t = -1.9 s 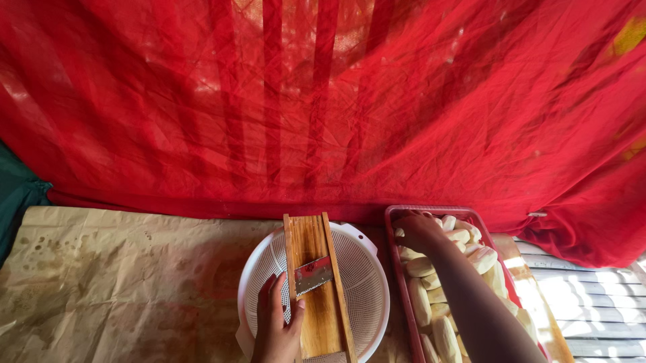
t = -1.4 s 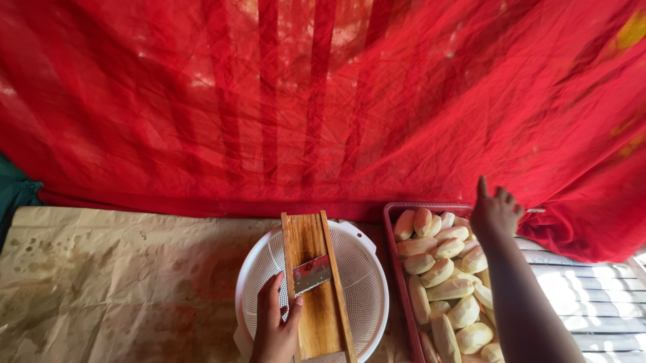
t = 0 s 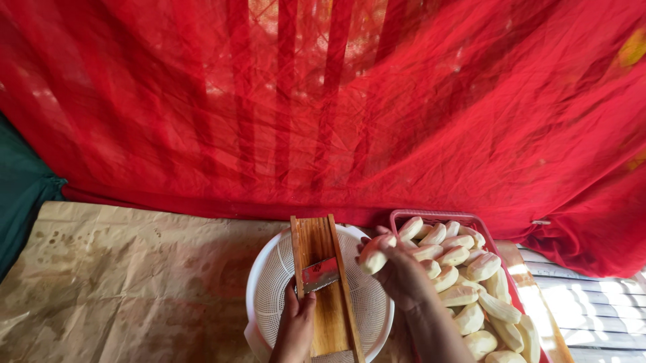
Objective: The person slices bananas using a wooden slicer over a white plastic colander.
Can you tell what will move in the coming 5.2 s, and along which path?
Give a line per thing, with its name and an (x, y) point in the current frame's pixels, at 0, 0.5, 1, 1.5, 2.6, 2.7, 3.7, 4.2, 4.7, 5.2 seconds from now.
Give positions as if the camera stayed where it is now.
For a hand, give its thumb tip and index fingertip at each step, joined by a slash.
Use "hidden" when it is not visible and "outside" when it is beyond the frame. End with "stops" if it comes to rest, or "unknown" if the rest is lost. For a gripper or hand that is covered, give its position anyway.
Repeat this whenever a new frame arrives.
wooden slicer with metal blade: (324, 286) (319, 284) (318, 285) (319, 285) (320, 287) (319, 294) (320, 288) (295, 287) (301, 293) (293, 292)
peeled banana with pinkish tint: (376, 253) (457, 226) (441, 240) (434, 243) stops
peeled pale banana: (445, 278) (445, 278) (445, 278) (443, 273) (318, 236) (316, 243) (327, 266) (377, 235) (357, 280) (332, 335)
left hand: (311, 293)/(301, 273) (306, 289)/(298, 275) (306, 290)/(296, 274) (304, 287)/(298, 272) (307, 290)/(303, 272) (306, 289)/(300, 272) (307, 291)/(305, 271) (271, 281)/(285, 287) (274, 291)/(292, 293) (266, 295)/(282, 299)
right hand: (385, 238)/(378, 229) (435, 232)/(463, 222) (455, 260)/(458, 241) (439, 281)/(435, 260) (319, 263)/(322, 230) (322, 257)/(321, 231) (332, 299)/(329, 264) (390, 242)/(372, 233) (374, 275)/(363, 260) (311, 272)/(314, 261)

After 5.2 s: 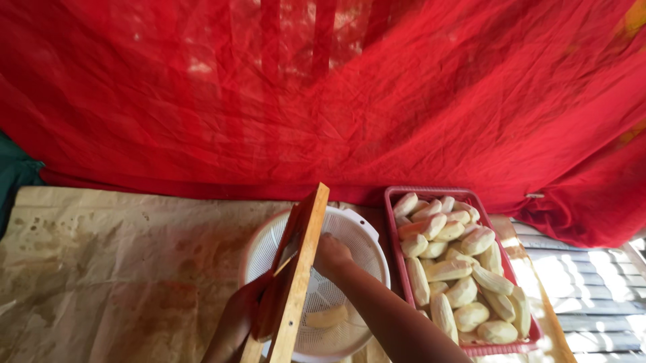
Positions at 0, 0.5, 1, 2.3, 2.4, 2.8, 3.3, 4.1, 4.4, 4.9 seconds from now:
wooden slicer with metal blade: (290, 274) (291, 273) (295, 273) (318, 270) (318, 268) (318, 267) (312, 266) (273, 260) (288, 264) (312, 267)
peeled pale banana: (326, 317) (326, 317) (326, 317) (326, 317) (326, 317) (326, 317) (326, 317) (326, 317) (329, 295) (334, 258)
thin banana slice: hidden (325, 249) (324, 287) hidden hidden hidden hidden (324, 300) hidden hidden
left hand: (263, 277)/(279, 281) (264, 277)/(281, 280) (285, 264)/(306, 263) (302, 278)/(296, 253) (302, 277)/(294, 251) (315, 279)/(294, 247) (309, 278)/(286, 247) (258, 267)/(249, 242) (275, 268)/(263, 243) (296, 267)/(286, 245)
right hand: (309, 254)/(312, 243) (329, 245)/(326, 248) (328, 280)/(320, 274) (337, 276)/(328, 270) (341, 274)/(329, 268) (336, 273)/(327, 270) (332, 269)/(322, 266) (388, 345)/(381, 336) (332, 315)/(329, 312) (334, 262)/(340, 233)

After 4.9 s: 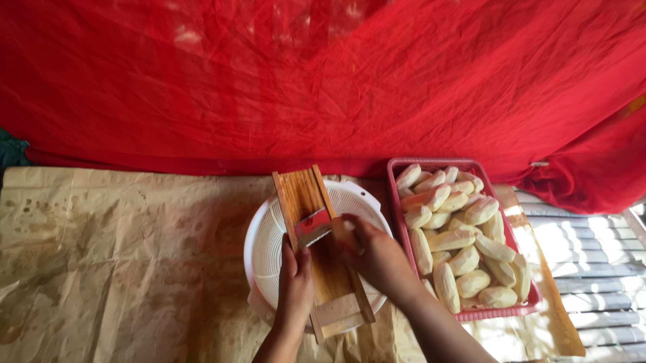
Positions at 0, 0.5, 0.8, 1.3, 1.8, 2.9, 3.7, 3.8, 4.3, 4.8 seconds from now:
wooden slicer with metal blade: (320, 248) (317, 247) (320, 250) (322, 253) (320, 253) (313, 257) (270, 266) (273, 266) (321, 260) (319, 258)
peeled pale banana: (344, 238) (329, 264) (330, 262) (324, 202) (331, 284) (316, 214) (286, 204) (286, 204) (325, 214) (329, 287)
left hand: (304, 249)/(292, 227) (300, 247)/(289, 229) (300, 247)/(291, 228) (303, 248)/(296, 226) (302, 248)/(292, 229) (291, 249)/(287, 229) (241, 254)/(249, 239) (244, 256)/(252, 241) (300, 253)/(292, 233) (300, 254)/(296, 235)
right hand: (343, 243)/(348, 213) (333, 294)/(324, 247) (332, 294)/(324, 247) (319, 232)/(316, 188) (327, 313)/(321, 257) (316, 234)/(322, 194) (330, 274)/(330, 264) (336, 271)/(333, 264) (335, 235)/(328, 202) (333, 314)/(322, 281)

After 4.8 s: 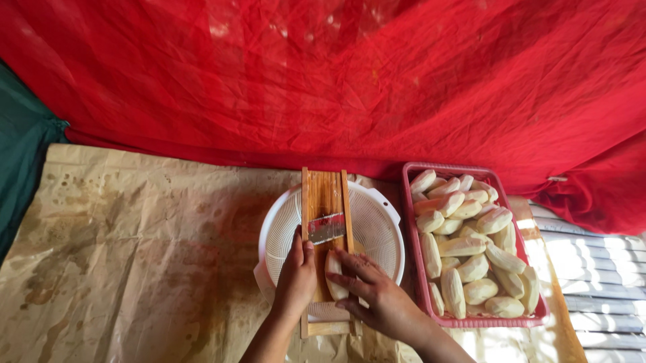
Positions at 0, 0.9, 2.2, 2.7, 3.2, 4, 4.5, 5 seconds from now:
wooden slicer with metal blade: (328, 248) (326, 248) (330, 251) (328, 250) (314, 248) (296, 236) (324, 253) (329, 252)
peeled pale banana: (336, 275) (333, 258) (340, 200) (337, 256) (368, 197) (368, 197) (368, 197) (333, 264)
left hand: (310, 243)/(307, 225) (308, 240)/(302, 221) (309, 243)/(303, 225) (308, 244)/(302, 225) (292, 232)/(289, 218) (273, 219)/(283, 213) (303, 239)/(303, 221) (311, 243)/(300, 225)
right hand: (339, 301)/(329, 268) (330, 272)/(325, 237) (333, 217)/(331, 185) (329, 281)/(325, 242) (362, 204)/(363, 182) (352, 235)/(346, 227) (357, 214)/(356, 194) (328, 279)/(325, 237)

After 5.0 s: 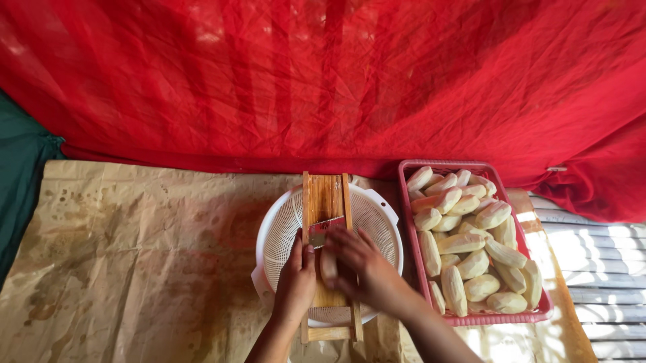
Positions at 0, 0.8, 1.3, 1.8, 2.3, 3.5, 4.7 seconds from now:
peeled pale banana: (329, 265) (334, 226) (327, 274) (339, 222) (338, 202) stops
right hand: (328, 280)/(324, 238) (332, 239)/(331, 205) (335, 285)/(324, 244) (341, 242)/(338, 208) (356, 218)/(358, 191) (379, 215)/(377, 213) (348, 248)/(338, 246)

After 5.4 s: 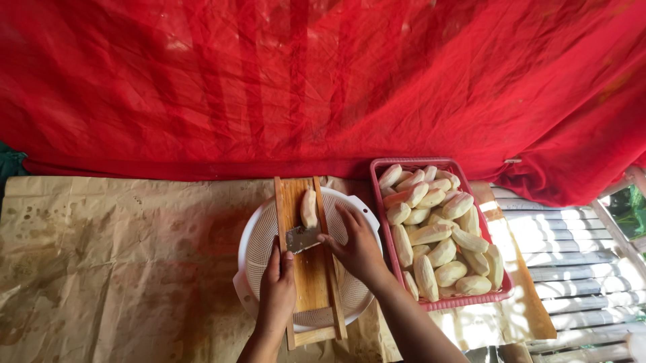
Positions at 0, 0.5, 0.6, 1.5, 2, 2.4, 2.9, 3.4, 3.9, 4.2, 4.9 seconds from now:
peeled pale banana: (309, 208) (315, 270) (312, 274) (314, 209) (312, 199) (312, 199) (309, 204) (311, 272) (314, 256) (313, 238) (311, 207)
right hand: (321, 235)/(329, 213) (317, 288)/(305, 254) (317, 297)/(307, 260) (315, 228)/(309, 197) (334, 252)/(326, 230) (335, 248)/(334, 243) (320, 213)/(314, 188) (318, 291)/(304, 262) (318, 272)/(305, 237) (314, 255)/(305, 219) (314, 227)/(304, 195)

